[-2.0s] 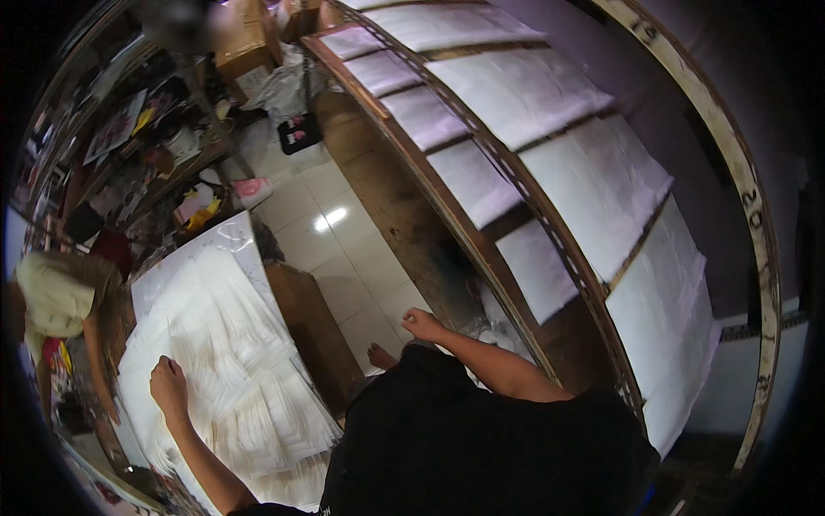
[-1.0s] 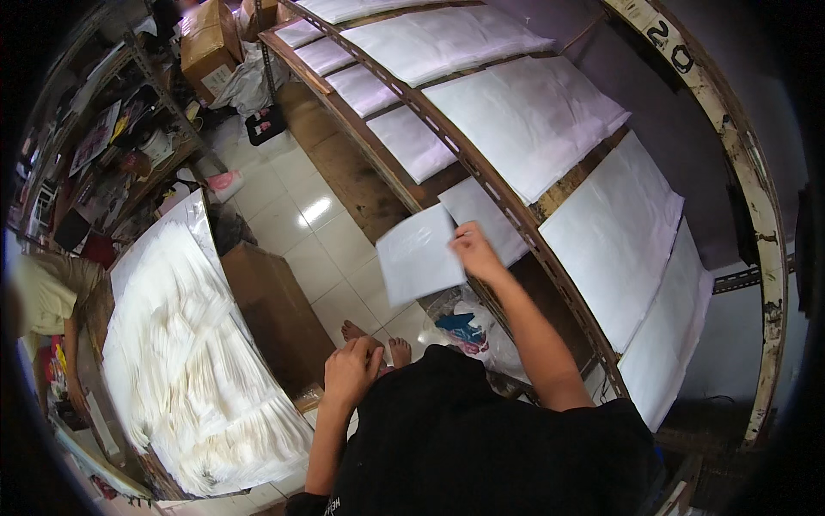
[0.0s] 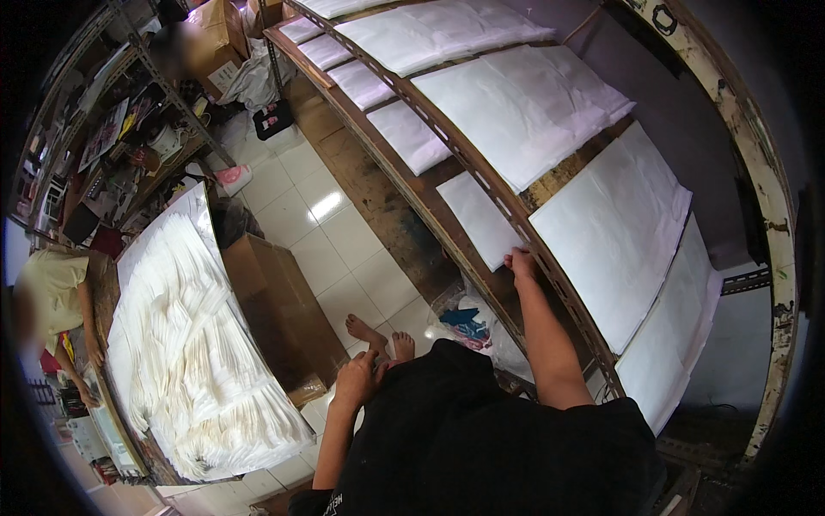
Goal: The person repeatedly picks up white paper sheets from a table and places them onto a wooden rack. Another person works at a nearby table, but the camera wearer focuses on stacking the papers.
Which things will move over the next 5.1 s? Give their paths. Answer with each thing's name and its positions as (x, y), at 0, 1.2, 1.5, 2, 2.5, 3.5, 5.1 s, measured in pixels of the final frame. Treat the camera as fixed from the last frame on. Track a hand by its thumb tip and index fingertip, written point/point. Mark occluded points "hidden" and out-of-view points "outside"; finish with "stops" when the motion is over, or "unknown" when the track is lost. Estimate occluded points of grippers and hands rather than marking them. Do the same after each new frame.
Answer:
white printed paper sheet: hidden hidden (99, 420) (99, 420) (99, 420) (148, 332) hidden
left hand: (385, 365)/(376, 355) (317, 400)/(309, 387) (245, 437)/(239, 422) (182, 453)/(178, 442) (143, 435)/(140, 428) (138, 389)/(136, 384) (411, 482)/(416, 474)
right hand: (511, 247)/(514, 248) (452, 331)/(454, 334) (421, 326)/(424, 328) (379, 387)/(385, 378) (362, 391)/(370, 387) (385, 383)/(387, 383) unknown

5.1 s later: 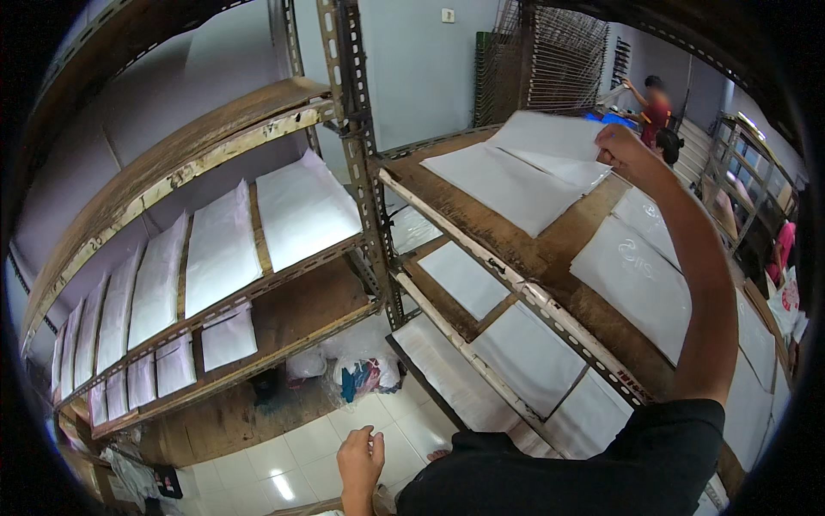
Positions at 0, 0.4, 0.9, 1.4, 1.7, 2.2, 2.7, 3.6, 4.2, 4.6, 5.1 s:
white printed paper sheet: (552, 141) (546, 153) (542, 154) stops
left hand: (379, 438)/(372, 433) (385, 437)/(379, 431) (386, 439)/(379, 434) (397, 441)/(390, 436) (394, 466)/(386, 460) outside unknown
right hand: (592, 137)/(594, 142) (595, 163)/(596, 166) (591, 167)/(595, 174) (589, 138)/(594, 137) (454, 141)/(449, 130) (235, 428)/(225, 420) (398, 480)/(402, 475) (403, 480)/(401, 476) (403, 477)/(402, 472) (405, 474)/(406, 470) (414, 478)/(416, 473)

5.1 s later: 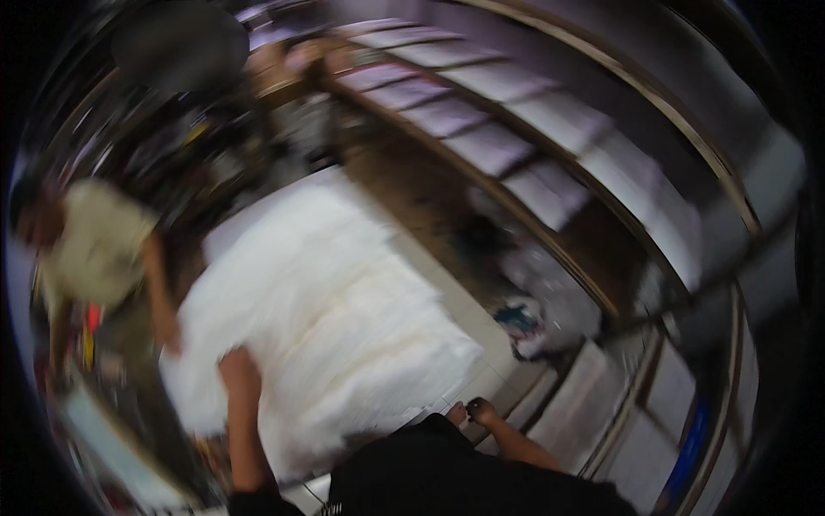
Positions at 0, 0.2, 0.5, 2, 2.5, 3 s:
white printed paper sheet: (232, 322) (315, 312) (446, 311) (742, 361) (742, 366) (745, 368)
left hand: (248, 360)/(248, 359) (256, 342)/(251, 330) (399, 336)/(399, 320) (496, 404)/(502, 390) stops
right hand: (466, 403)/(468, 403) (470, 358)/(468, 357) (455, 340)/(455, 314) (750, 393)/(747, 396) (750, 399)/(745, 406) (762, 386)/(761, 387)

